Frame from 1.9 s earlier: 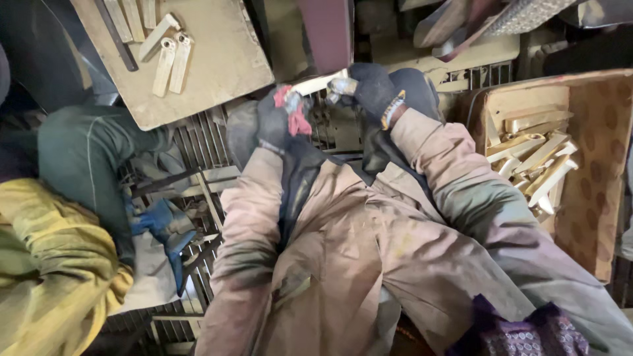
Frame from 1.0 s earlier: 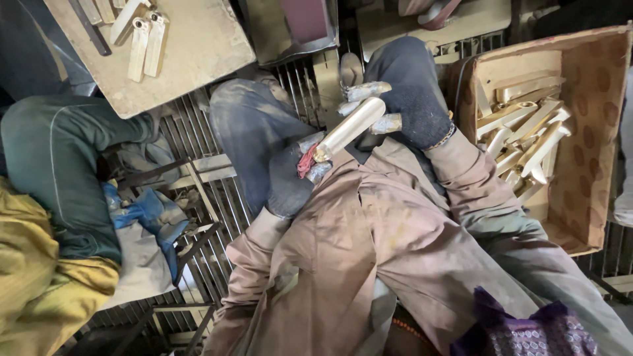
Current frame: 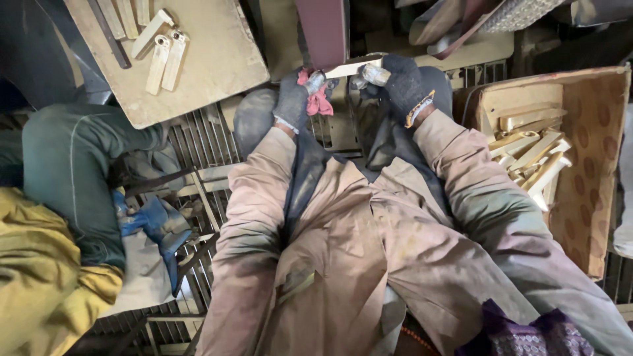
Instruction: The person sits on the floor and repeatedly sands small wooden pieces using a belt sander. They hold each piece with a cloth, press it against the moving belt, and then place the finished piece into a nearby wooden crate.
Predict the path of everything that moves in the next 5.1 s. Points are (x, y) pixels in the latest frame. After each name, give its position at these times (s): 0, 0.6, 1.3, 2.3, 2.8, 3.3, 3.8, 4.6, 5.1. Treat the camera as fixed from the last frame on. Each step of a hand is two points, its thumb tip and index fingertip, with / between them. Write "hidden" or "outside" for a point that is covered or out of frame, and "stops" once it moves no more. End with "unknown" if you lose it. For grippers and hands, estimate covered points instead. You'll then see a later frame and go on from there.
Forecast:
pale gold lever-shaped piece: (346, 70) (340, 69) (336, 68) (381, 134) (390, 140) (402, 145) (547, 160) hidden hidden
small pink cloth: (315, 98) (314, 97) (311, 94) (337, 166) (347, 171) (352, 171) (346, 162) (344, 160) (273, 139)
left hand: (317, 77)/(318, 72) (313, 74)/(316, 69) (312, 76)/(312, 69) (351, 172)/(350, 154) (366, 175)/(362, 152) (370, 178)/(367, 154) (350, 170)/(352, 154) (352, 167)/(353, 150) (276, 132)/(277, 132)
right hand: (368, 64)/(362, 68) (359, 64)/(356, 64) (356, 63)/(352, 58) (408, 119)/(396, 97) (422, 120)/(401, 103) (443, 135)/(419, 107) (584, 154)/(580, 136) (471, 130)/(476, 109) (383, 92)/(385, 83)

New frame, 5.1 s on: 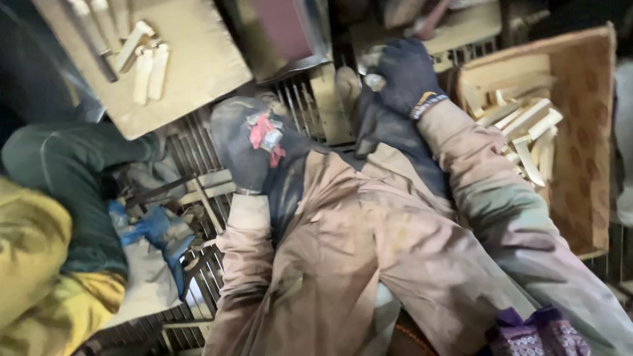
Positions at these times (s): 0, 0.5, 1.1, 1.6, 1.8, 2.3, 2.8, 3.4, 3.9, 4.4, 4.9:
pale gold lever-shaped piece: (158, 71) (158, 71) (168, 61) (189, 86) (200, 114) (298, 144) (338, 133) (308, 86) (296, 67) (299, 66) (307, 63)
small pink cloth: (265, 136) (154, 101) (166, 81) (189, 116) (196, 148) (258, 181) (296, 169) (274, 124) (277, 99) (280, 96) (288, 92)
left hand: (268, 129)/(269, 129) (163, 96)/(153, 89) (166, 78)/(158, 78) (177, 98)/(183, 98) (182, 139)/(183, 135) (252, 163)/(259, 161) (288, 153)/(303, 150) (272, 111)/(276, 101) (269, 85)/(268, 70) (273, 88)/(268, 71) (278, 79)/(278, 69)
right hand: (371, 79)/(373, 70) (354, 76)/(354, 66) (351, 69)/(346, 58) (355, 72)/(354, 62) (357, 72)/(356, 62) (328, 140)/(316, 115) (354, 118)/(357, 116) (332, 89)/(324, 82) (306, 57)/(305, 64) (309, 57)/(308, 60) (315, 54)/(315, 60)

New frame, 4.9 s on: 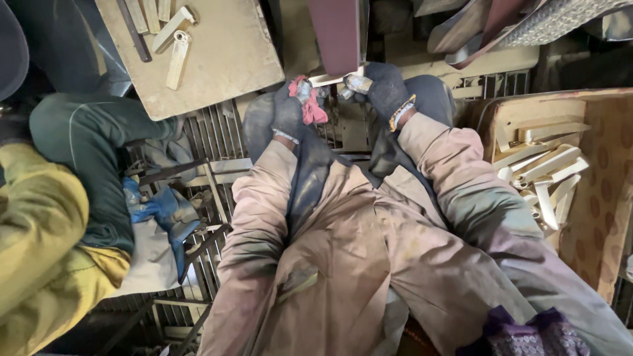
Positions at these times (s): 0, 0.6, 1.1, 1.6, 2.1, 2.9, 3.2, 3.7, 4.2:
pale gold lever-shaped piece: (333, 78) (348, 73) (355, 104) (328, 93) (324, 81) (324, 77) (329, 77) stops
small pink cloth: (310, 103) (323, 99) (316, 125) (295, 120) (299, 104) (305, 100) (305, 101) (308, 99) (312, 100)
left hand: (302, 88)/(303, 78) (316, 81)/(320, 74) (315, 112)/(317, 109) (280, 103)/(292, 101) (284, 87)/(293, 80) (294, 77)/(298, 71) (298, 88)/(297, 76) (298, 83)/(301, 70) (303, 85)/(303, 74)
right hand: (349, 78)/(348, 83) (364, 78)/(361, 75) (371, 122)/(369, 110) (352, 104)/(348, 93) (340, 86)/(339, 85) (339, 82)/(338, 83) (343, 85)/(342, 85) stops

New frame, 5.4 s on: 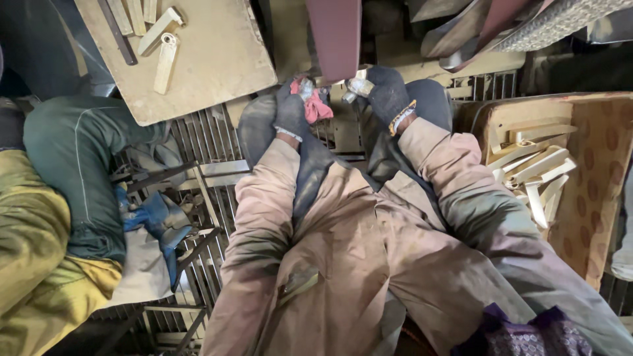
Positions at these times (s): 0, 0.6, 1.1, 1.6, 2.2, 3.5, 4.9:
pale gold lever-shaped piece: (336, 79) (352, 116) (356, 90) (354, 76) (351, 76) (345, 79) (372, 152)
small pink cloth: (314, 103) (314, 143) (314, 117) (323, 101) (322, 101) (317, 105) (324, 172)
left hand: (306, 86)/(306, 72) (312, 132)/(317, 115) (320, 103)/(321, 94) (319, 80)/(325, 69) (315, 76)/(323, 77) (309, 82)/(314, 76) (341, 175)/(339, 151)
right hand: (350, 87)/(350, 88) (372, 120)/(376, 114) (373, 99)/(376, 95) (376, 77)/(373, 79) (372, 73)/(370, 75) (365, 77)/(360, 71) (394, 164)/(386, 134)

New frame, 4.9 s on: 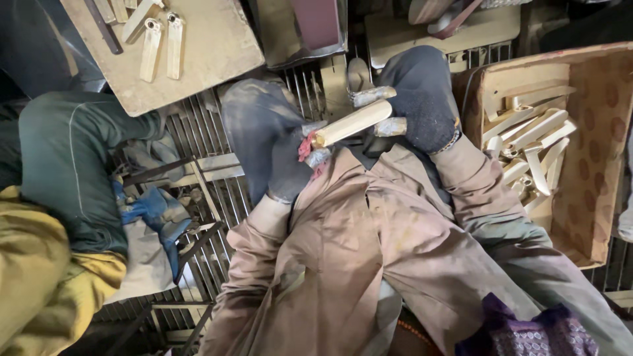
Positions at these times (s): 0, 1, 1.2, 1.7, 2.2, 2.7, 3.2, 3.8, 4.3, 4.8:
pale gold lever-shaped piece: (352, 123) (342, 53) (342, 51) (337, 52) (335, 50) (347, 115) (347, 85) (339, 50) (315, 58) (310, 59)
small pink cloth: (308, 149) (314, 86) (312, 84) (308, 85) (307, 84) (306, 145) (306, 117) (311, 82) (288, 91) (292, 90)
left hand: (325, 151)/(321, 126) (314, 65)/(314, 59) (306, 66)/(310, 60) (305, 69)/(307, 59) (302, 66)/(306, 59) (321, 145)/(318, 128) (311, 109)/(315, 92) (309, 59)/(310, 50) (273, 66)/(286, 63) (284, 74)/(286, 60)
right hand: (372, 131)/(363, 101) (358, 48)/(356, 49) (359, 50)/(357, 49) (353, 55)/(348, 48) (350, 48)/(346, 50) (363, 119)/(355, 93) (361, 92)/(366, 71) (357, 47)/(353, 50) (336, 65)/(334, 62) (327, 55)/(325, 60)

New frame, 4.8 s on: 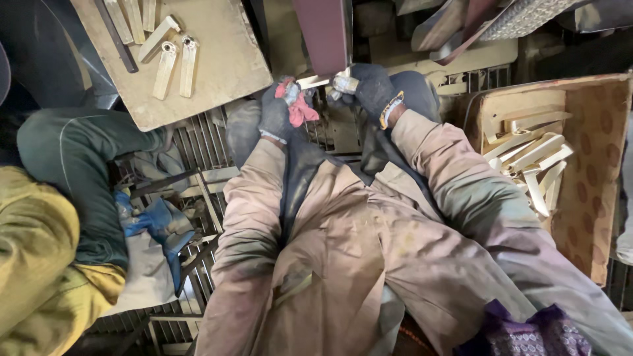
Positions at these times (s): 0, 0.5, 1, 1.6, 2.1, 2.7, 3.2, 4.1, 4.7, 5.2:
pale gold lever-shaped piece: (318, 81) (318, 83) (331, 98) (391, 145) (413, 155) (572, 172) hidden hidden hidden hidden
pale gold lever-shaped piece: (188, 67) (188, 67) (188, 67) (188, 67) (188, 67) (188, 67) (188, 67) (188, 67) (187, 58) (212, 115)
small pink cloth: (298, 106) (296, 110) (305, 137) (345, 174) (361, 175) (347, 169) (342, 166) (200, 122) (188, 83) (210, 149)
left hand: (291, 90)/(293, 76) (299, 106)/(288, 81) (301, 121)/(307, 116) (359, 175)/(361, 159) (373, 182)/(375, 167) (353, 160)/(359, 154) (345, 158)/(352, 151) (187, 104)/(189, 107) (184, 78)/(182, 82) (198, 138)/(198, 128)
right hand: (337, 80)/(334, 84) (334, 87)/(334, 85) (347, 100)/(350, 91) (413, 144)/(403, 113) (456, 135)/(430, 117) (602, 170)/(612, 155) (526, 134)/(531, 119) (383, 105)/(378, 95) (376, 96)/(371, 88) (377, 96)/(374, 88)

